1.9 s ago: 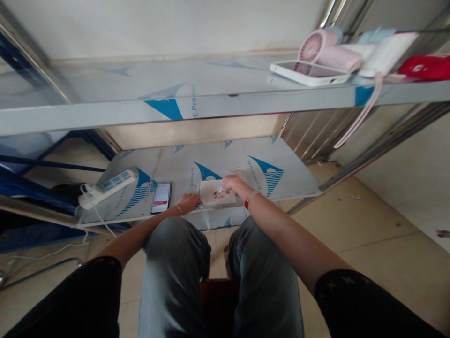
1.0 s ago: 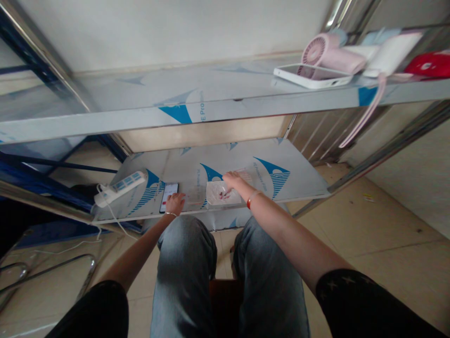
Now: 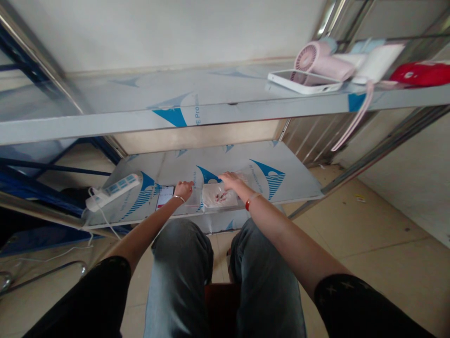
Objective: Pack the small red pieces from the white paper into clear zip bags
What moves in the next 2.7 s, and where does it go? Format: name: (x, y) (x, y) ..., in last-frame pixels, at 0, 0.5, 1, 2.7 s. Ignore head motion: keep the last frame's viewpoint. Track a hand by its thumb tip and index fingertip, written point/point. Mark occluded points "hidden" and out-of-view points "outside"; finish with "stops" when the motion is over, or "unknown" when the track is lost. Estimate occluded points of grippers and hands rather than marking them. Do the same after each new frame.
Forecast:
left hand: (190, 189)/(193, 186) (213, 188)/(217, 188) (213, 176)/(207, 182) (215, 183)/(214, 185)
right hand: (226, 188)/(219, 181) (228, 189)/(223, 180) (223, 186)/(219, 176) (216, 186)/(217, 184)

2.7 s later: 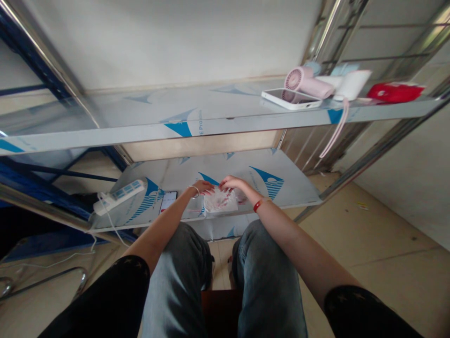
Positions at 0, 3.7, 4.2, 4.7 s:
small clear zip bag: (217, 195) (212, 195) (207, 196) (202, 197)

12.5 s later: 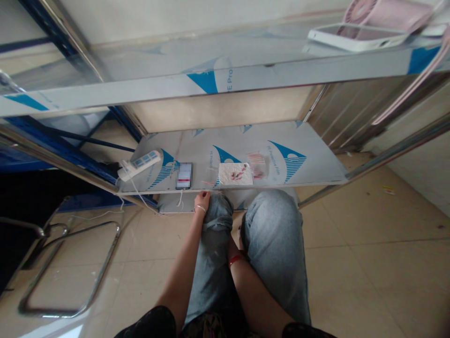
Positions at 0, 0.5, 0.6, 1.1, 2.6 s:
left hand: (209, 192)/(210, 193) (217, 210)/(210, 210) (217, 206)/(215, 207) (218, 194)/(211, 194) (223, 191)/(224, 198)

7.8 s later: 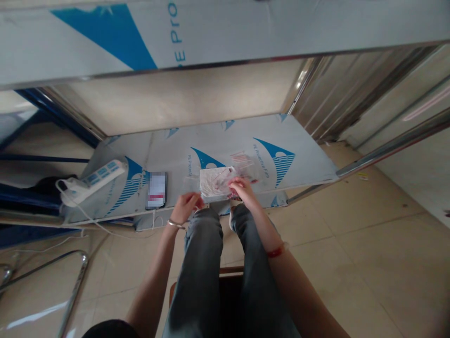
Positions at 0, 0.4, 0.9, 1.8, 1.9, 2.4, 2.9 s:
clear zip bag with red pieces: (225, 183) (227, 174) (221, 166) (221, 166) (220, 165) (217, 164) (227, 165)
left hand: (203, 192)/(203, 201) (223, 162)/(220, 160) (217, 161)/(216, 164) (217, 170)/(219, 165) (217, 168)/(219, 162) (217, 160)/(217, 160) (228, 163)/(227, 164)
right hand: (230, 183)/(229, 184) (231, 168)/(234, 172) (222, 167)/(226, 172) (219, 165)/(218, 173) (218, 163)/(217, 168) (215, 158)/(218, 162) (226, 160)/(228, 166)

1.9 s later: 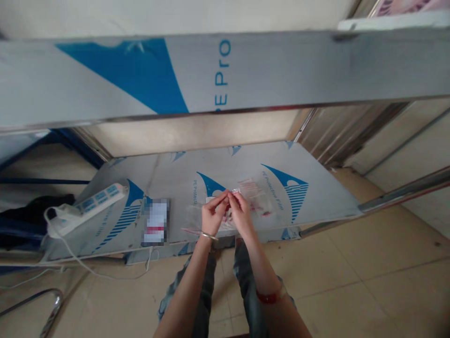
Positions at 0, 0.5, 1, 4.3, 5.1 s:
clear zip bag with red pieces: (231, 197) (226, 195) (237, 197) (230, 201) (250, 207)
left hand: (227, 201)/(229, 194) (226, 191)/(226, 190) (239, 195)/(236, 196) (213, 200)/(216, 200) (204, 199)/(212, 198)
right hand: (229, 195)/(227, 201) (224, 188)/(227, 192) (236, 191)/(238, 197) (226, 196)/(237, 191) (253, 204)/(254, 206)

